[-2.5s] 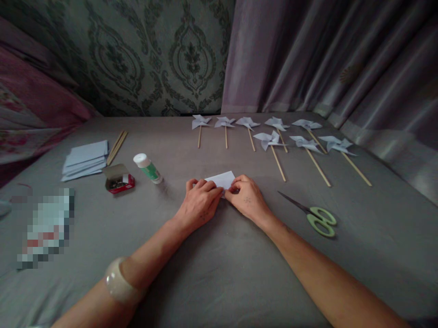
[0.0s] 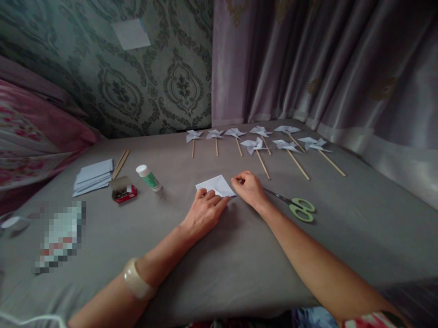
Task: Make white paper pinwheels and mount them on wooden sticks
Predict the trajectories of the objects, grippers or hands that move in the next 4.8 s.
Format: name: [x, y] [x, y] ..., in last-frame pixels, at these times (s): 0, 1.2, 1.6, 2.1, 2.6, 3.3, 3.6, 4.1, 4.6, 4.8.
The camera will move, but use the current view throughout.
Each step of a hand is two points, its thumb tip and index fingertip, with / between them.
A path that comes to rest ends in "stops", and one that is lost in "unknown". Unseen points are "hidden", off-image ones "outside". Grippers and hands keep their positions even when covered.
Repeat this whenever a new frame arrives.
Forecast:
left hand: [223, 204]/[227, 200] [207, 198]/[212, 198] [204, 198]/[208, 198] [209, 197]/[213, 193] [209, 199]/[215, 197] [210, 199]/[216, 198] stops
right hand: [234, 180]/[233, 183] [226, 192]/[222, 193] [219, 201]/[220, 203] [216, 206]/[215, 206] [218, 202]/[217, 203] [218, 194]/[220, 196] stops

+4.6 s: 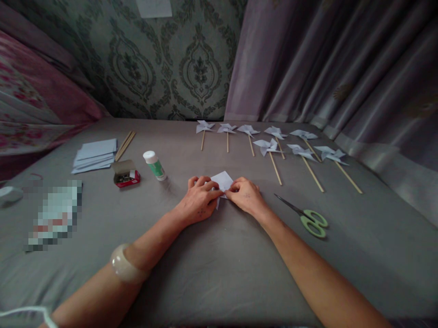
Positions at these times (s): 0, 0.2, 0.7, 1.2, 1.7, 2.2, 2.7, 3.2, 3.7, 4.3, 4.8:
left hand: [216, 199]/[226, 196] [215, 198]/[226, 196] [216, 198]/[225, 197] [216, 199]/[224, 197] [215, 197]/[222, 197] [200, 182]/[207, 181] [218, 197]/[215, 190] [209, 190]/[211, 186] [203, 182]/[207, 181] [206, 183]/[211, 179] [218, 199]/[217, 203]
right hand: [226, 192]/[228, 196] [226, 192]/[228, 196] [226, 192]/[228, 195] [230, 193]/[222, 191] [228, 193]/[221, 194] [229, 189]/[221, 192] [231, 187]/[222, 192] [237, 184]/[227, 181] [231, 201]/[223, 193] [223, 205]/[222, 206] [223, 206]/[222, 206]

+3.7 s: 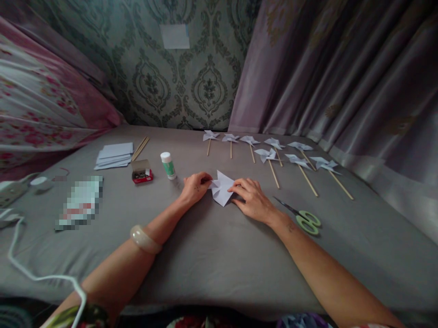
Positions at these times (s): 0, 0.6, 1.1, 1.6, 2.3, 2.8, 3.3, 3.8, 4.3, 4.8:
left hand: [209, 182]/[213, 182] [212, 183]/[216, 180] [222, 197]/[221, 201] [222, 197]/[221, 200] stops
right hand: [234, 199]/[227, 192] [226, 202]/[226, 203] [226, 203]/[226, 204] [229, 196]/[228, 199] [228, 193]/[228, 196] [228, 193]/[229, 196] [228, 193]/[229, 196] [227, 193]/[229, 196] [227, 192]/[229, 195] [233, 193]/[226, 191]

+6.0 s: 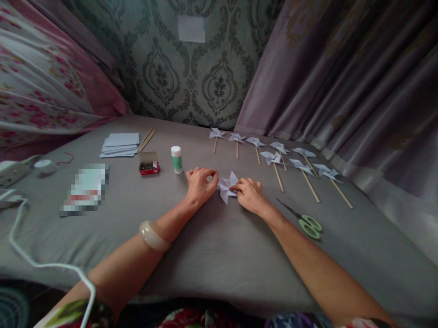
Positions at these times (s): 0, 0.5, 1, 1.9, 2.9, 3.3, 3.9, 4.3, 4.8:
green and white glue stick: [177, 159] [177, 159] [177, 159] [177, 159] [177, 159] [175, 159] [227, 172] [247, 164] [247, 179]
left hand: [216, 175]/[218, 178] [210, 173]/[214, 175] [214, 175]/[217, 178] [220, 183]/[219, 186] [203, 167]/[200, 165] [180, 163]/[166, 157] [234, 183]/[229, 172] [223, 178]/[225, 175] [228, 195]/[228, 198]
right hand: [238, 190]/[228, 191] [232, 190]/[230, 195] [233, 190]/[229, 195] [245, 181]/[234, 183] [234, 193]/[235, 199] [238, 188]/[238, 196] [234, 189]/[237, 172] [252, 175]/[248, 172] [246, 176]/[248, 178]

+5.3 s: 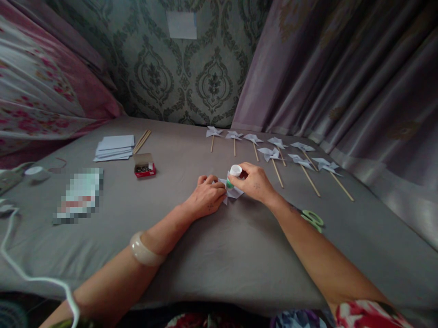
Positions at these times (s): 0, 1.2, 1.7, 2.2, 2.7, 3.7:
green and white glue stick: [233, 177] [234, 177] [235, 177] [235, 177] [248, 176] [231, 164]
left hand: [226, 195]/[227, 197] [225, 195]/[226, 198] [225, 196]/[226, 198] [225, 195]/[226, 198] [224, 196]/[226, 198] [225, 170]/[229, 172]
right hand: [231, 175]/[235, 177] [229, 180]/[232, 181] [231, 181]/[231, 183] [229, 182]/[231, 185] [243, 175]/[246, 181] [227, 171]/[227, 159]

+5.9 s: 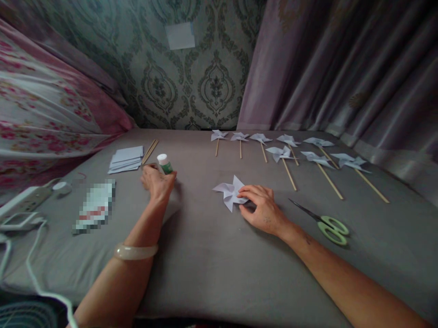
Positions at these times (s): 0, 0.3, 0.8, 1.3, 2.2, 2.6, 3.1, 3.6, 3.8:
right hand: [243, 205]/[237, 200] [242, 205]/[239, 202] [239, 204]/[240, 206] [237, 203]/[239, 205] [239, 199]/[240, 203] [239, 199]/[240, 203] [239, 200]/[240, 204] [239, 200]/[241, 203] [244, 196]/[240, 197]

